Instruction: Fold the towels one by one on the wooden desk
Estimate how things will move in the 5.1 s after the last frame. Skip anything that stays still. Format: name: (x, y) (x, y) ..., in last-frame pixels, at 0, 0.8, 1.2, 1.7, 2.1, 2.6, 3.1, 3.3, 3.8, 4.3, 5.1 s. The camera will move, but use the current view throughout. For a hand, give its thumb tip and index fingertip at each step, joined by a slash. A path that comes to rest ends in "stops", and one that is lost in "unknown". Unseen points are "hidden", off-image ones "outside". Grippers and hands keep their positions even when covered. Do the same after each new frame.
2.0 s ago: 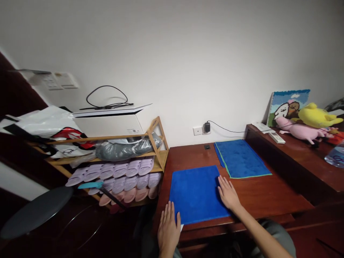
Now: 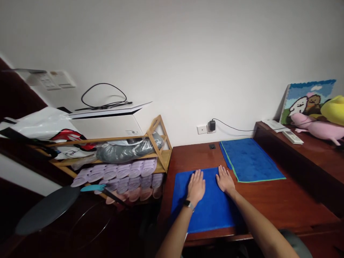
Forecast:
dark blue square towel: (204, 199) (204, 199) (204, 199) (203, 208) (222, 229) (252, 199) (246, 135) (242, 149) (240, 152) (246, 176) (250, 189)
blue towel with green trim: (250, 160) (250, 160) (250, 160) (250, 160) (250, 160) (250, 160) (250, 160) (250, 160) (258, 168) (266, 208) (275, 235)
left hand: (203, 181)/(202, 172) (179, 179)/(180, 172) (175, 239)/(180, 226) unknown
right hand: (217, 175)/(219, 167) (218, 176)/(219, 168) (238, 240)/(229, 228) (247, 242)/(239, 239) (307, 236)/(283, 219) (303, 164)/(290, 160) (278, 130)/(273, 128) (275, 152)/(270, 151) (271, 165)/(265, 160) (284, 203)/(277, 191) (296, 236)/(291, 224)

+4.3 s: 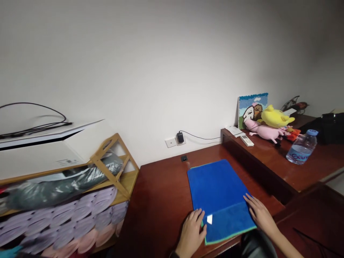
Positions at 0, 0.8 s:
dark blue square towel: (217, 186) (220, 200)
blue towel with green trim: (228, 221) (236, 253)
left hand: (203, 225)/(205, 211) outside/(213, 251)
right hand: (249, 207)/(242, 196) (260, 240)/(255, 228)

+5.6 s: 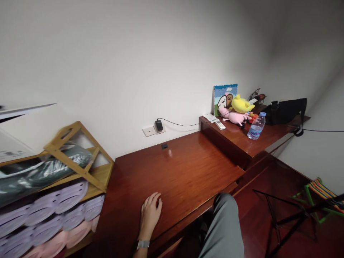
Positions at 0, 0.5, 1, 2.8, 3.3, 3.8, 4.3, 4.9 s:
long light blue towel: hidden hidden hidden (129, 159) (147, 186) (151, 183) (155, 183) (151, 205)
left hand: (159, 199)/(160, 194) (156, 202)/(159, 196) (127, 208)/(127, 199) (126, 217)/(130, 204) (117, 214)/(126, 206) unknown

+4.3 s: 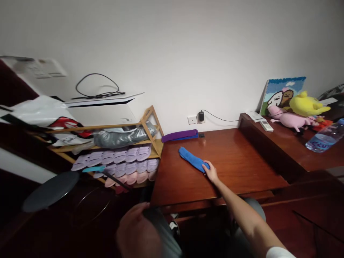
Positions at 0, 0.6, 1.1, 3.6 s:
long light blue towel: (194, 161) (191, 175) (191, 176) (194, 183)
left hand: (136, 219)/(138, 212) (194, 186)/(194, 185) (197, 189)/(194, 186) (120, 166)/(121, 166)
right hand: (203, 165)/(204, 162) (194, 191)/(197, 182) (202, 186)/(199, 189) (268, 146)/(270, 151)

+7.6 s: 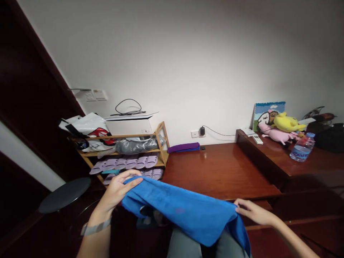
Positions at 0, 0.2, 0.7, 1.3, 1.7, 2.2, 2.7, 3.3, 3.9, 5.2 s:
long light blue towel: (191, 212) (186, 206) (192, 201) (208, 191) (207, 180) (209, 182) stops
left hand: (143, 178)/(139, 176) (135, 177)/(131, 175) (137, 179)/(133, 179) (149, 175)/(146, 175) (174, 165)/(175, 163) (180, 182)/(178, 175) (179, 184)/(179, 177) (178, 183)/(178, 177) (176, 182)/(177, 178) (178, 174)/(178, 170)
right hand: (236, 206)/(237, 211) (245, 195)/(242, 194) (253, 200)/(261, 206) (259, 179)/(268, 181) (233, 163)/(233, 161) (230, 177)/(228, 171) (230, 178)/(230, 172) (230, 178)/(229, 172) (232, 176)/(231, 172) (200, 171)/(198, 166)

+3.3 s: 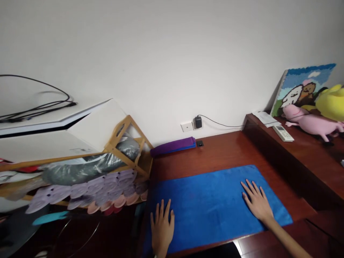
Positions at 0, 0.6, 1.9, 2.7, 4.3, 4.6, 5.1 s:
long light blue towel: (214, 206) (214, 206) (214, 206) (214, 206) (208, 223) (190, 254) (175, 232)
left hand: (170, 213)/(169, 200) (167, 215)/(167, 205) (169, 198)/(169, 188) (170, 194)/(168, 184) (254, 235)/(248, 234) outside outside
right hand: (243, 194)/(241, 182) (249, 195)/(245, 185) (201, 189)/(198, 179) (244, 171)/(244, 163) (244, 168)/(246, 174) (205, 165)/(204, 169) (151, 198)/(149, 198)

